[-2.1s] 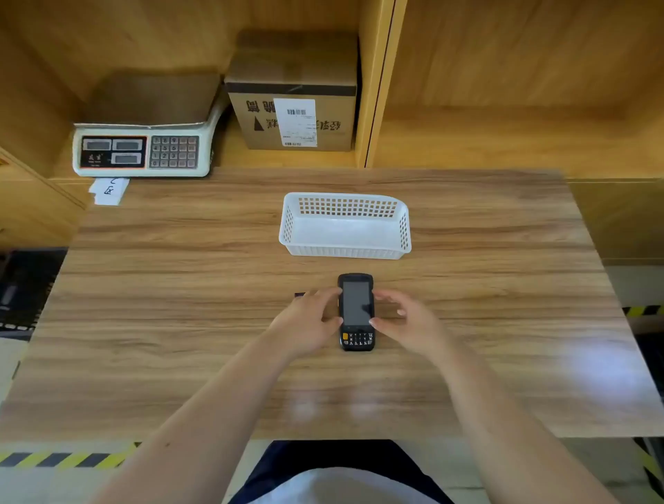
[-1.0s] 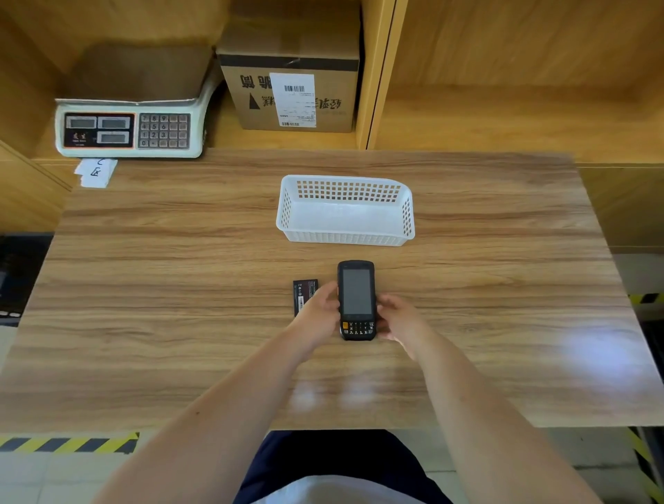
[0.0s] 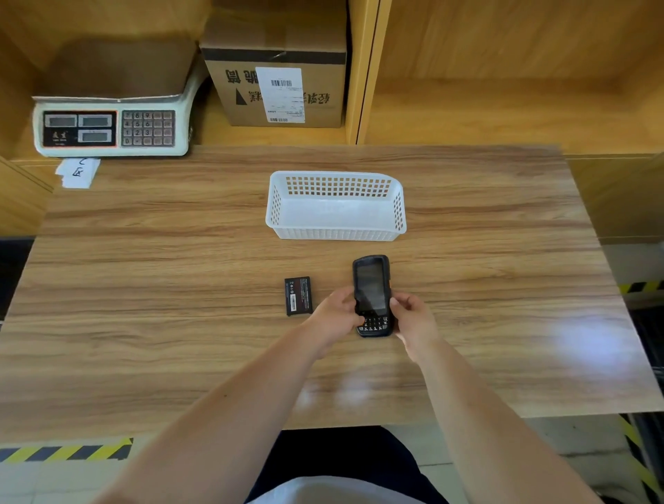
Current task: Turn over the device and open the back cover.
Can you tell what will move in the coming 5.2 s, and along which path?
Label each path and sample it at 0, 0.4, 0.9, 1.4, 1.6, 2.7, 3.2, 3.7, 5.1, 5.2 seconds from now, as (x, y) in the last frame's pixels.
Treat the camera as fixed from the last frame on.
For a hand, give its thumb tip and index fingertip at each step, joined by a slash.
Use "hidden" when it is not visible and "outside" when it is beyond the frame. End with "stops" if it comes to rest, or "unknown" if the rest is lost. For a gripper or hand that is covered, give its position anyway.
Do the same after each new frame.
black handheld scanner device: (372, 295) (375, 295) (358, 297) (347, 297) stops
left hand: (362, 327)/(356, 292) (376, 312)/(360, 288) (371, 291)/(370, 292) (341, 289)/(346, 290) (336, 294)/(333, 274) (331, 310)/(340, 285) (318, 280)/(325, 247) (334, 272)/(342, 246) (337, 275)/(339, 258) (338, 274)/(338, 257)
right hand: (390, 302)/(384, 296) (393, 304)/(387, 296) (364, 307)/(366, 302) (341, 307)/(367, 282) (339, 310)/(366, 280) (345, 319)/(355, 275) (362, 287)/(365, 254) (357, 277)/(353, 251) (366, 274)/(360, 265) (367, 276)/(359, 265)

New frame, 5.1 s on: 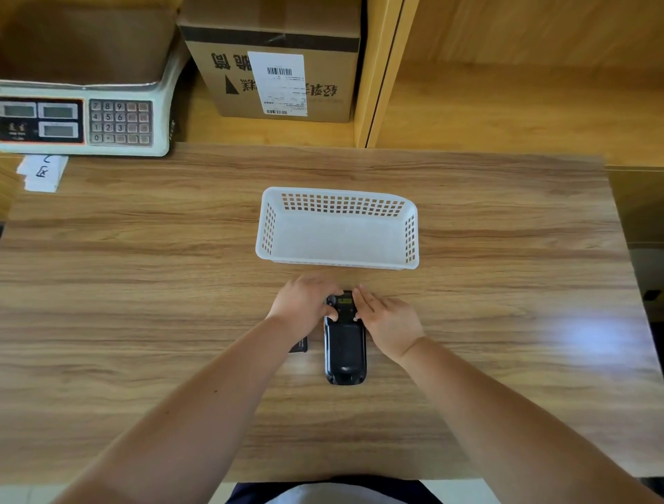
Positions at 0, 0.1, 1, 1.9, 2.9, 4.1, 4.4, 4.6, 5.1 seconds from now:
left hand: (336, 311)/(339, 289) (337, 310)/(338, 289) (331, 305)/(330, 295) (336, 313)/(334, 291) (333, 323)/(332, 310) (337, 356)/(331, 312) (332, 353)/(329, 309) (329, 354)/(333, 312) (331, 364)/(332, 323)
right hand: (368, 312)/(362, 298) (370, 314)/(361, 298) (359, 312)/(353, 285) (354, 317)/(355, 298) (370, 327)/(348, 317) (366, 365)/(352, 313) (370, 350)/(349, 309) (369, 350)/(350, 309) (372, 356)/(366, 317)

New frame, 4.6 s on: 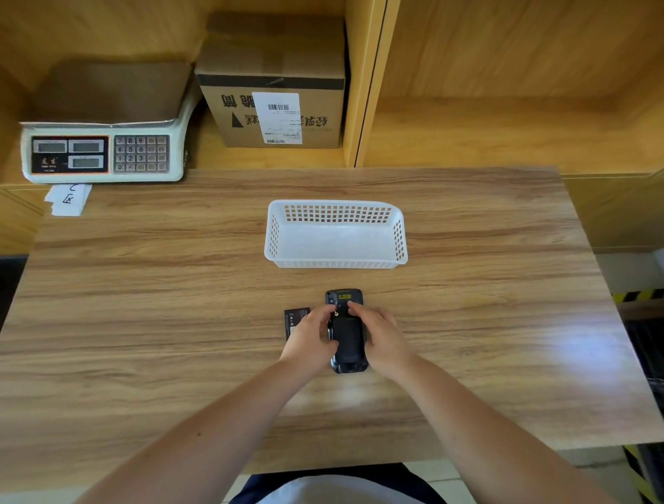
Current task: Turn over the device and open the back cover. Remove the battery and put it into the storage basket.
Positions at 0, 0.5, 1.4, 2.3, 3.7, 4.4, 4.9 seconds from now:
black back cover: (348, 340) (349, 341) (395, 326) (420, 328) stops
left hand: (334, 342)/(335, 306) (336, 350)/(335, 315) (386, 350)/(381, 309) (423, 359)/(395, 308) (344, 353)/(336, 306) (343, 355)/(337, 310) (342, 336)/(330, 321)
right hand: (369, 337)/(350, 303) (373, 340)/(365, 306) (409, 346)/(407, 320) (442, 352)/(421, 333) (354, 354)/(350, 306) (354, 355)/(354, 318) (360, 337)/(354, 309)

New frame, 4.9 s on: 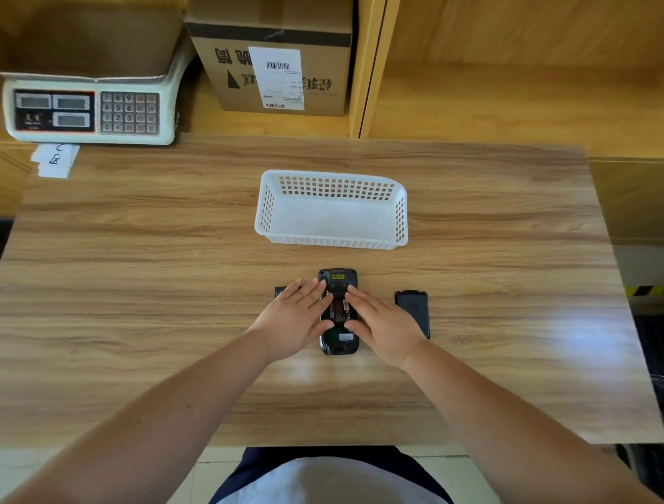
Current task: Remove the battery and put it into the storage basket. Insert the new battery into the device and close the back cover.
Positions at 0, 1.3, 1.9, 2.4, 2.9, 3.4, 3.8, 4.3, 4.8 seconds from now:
black battery with red label: (338, 311) (342, 287) (341, 217) (339, 206) (339, 214) stops
black battery with red label: (280, 292) (280, 292) (280, 292) (280, 292) (280, 292) (280, 292) (280, 292) (280, 292) (288, 305)
left hand: (332, 317)/(322, 301) (323, 281)/(330, 279) (310, 213)/(317, 208) (310, 207)/(317, 206) (314, 211)/(324, 212) (323, 203)/(325, 186) (304, 219)/(323, 201) (281, 293)/(298, 273) (285, 328)/(284, 288)
right hand: (349, 320)/(347, 290) (356, 283)/(342, 277) (376, 188)/(357, 209) (371, 158)/(339, 192) (353, 168)/(341, 202) (352, 192)/(347, 192) (352, 216)/(343, 200) (339, 298)/(329, 272) (334, 324)/(325, 287)

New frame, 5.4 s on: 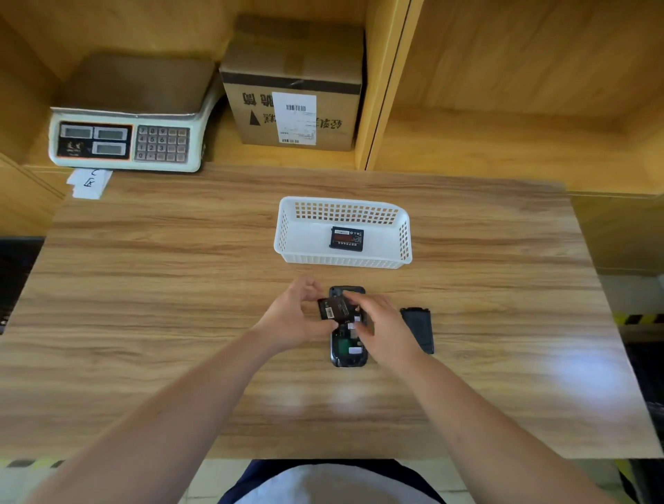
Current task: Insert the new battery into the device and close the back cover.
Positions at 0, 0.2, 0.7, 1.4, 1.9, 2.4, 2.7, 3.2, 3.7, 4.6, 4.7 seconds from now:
black battery with red label: (334, 308) (357, 296) (367, 291) (362, 292) (362, 299) (371, 304) (368, 336) (354, 342) (351, 340) (348, 328) (348, 328)
left hand: (337, 324)/(324, 290) (355, 306)/(346, 284) (352, 299)/(357, 289) (353, 287)/(349, 290) (357, 304)/(355, 303) (362, 315)/(365, 298) (360, 330)/(361, 324) (344, 337)/(347, 339) (344, 338)/(341, 339) (346, 344)/(329, 294) (346, 346)/(330, 291)
right hand: (355, 322)/(345, 290) (369, 305)/(360, 287) (374, 298)/(372, 293) (365, 285)/(361, 298) (356, 304)/(354, 296) (357, 335)/(355, 299) (366, 351)/(338, 338) (352, 371)/(362, 310) (355, 350)/(352, 324) stops

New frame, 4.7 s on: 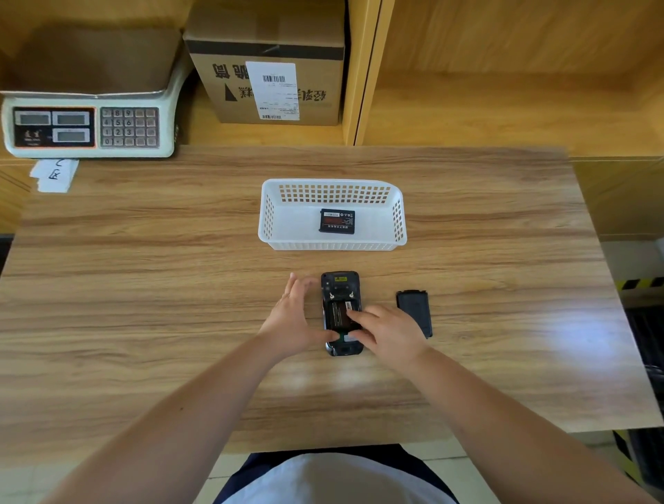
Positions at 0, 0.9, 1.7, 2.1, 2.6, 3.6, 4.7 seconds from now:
black back cover: (415, 313) (415, 313) (415, 313) (415, 313) (415, 313) (423, 312) (386, 297)
left hand: (339, 336)/(320, 280) (339, 349)/(316, 260) (340, 334)/(318, 268) (342, 333)/(324, 275) (362, 308)/(366, 278) (424, 337)/(420, 276) (375, 289)/(373, 275)
right hand: (351, 335)/(350, 311) (347, 347)/(361, 280) (344, 340)/(362, 280) (338, 339)/(361, 283) (382, 332)/(381, 291) (428, 337)/(437, 306) (400, 296)/(401, 280)

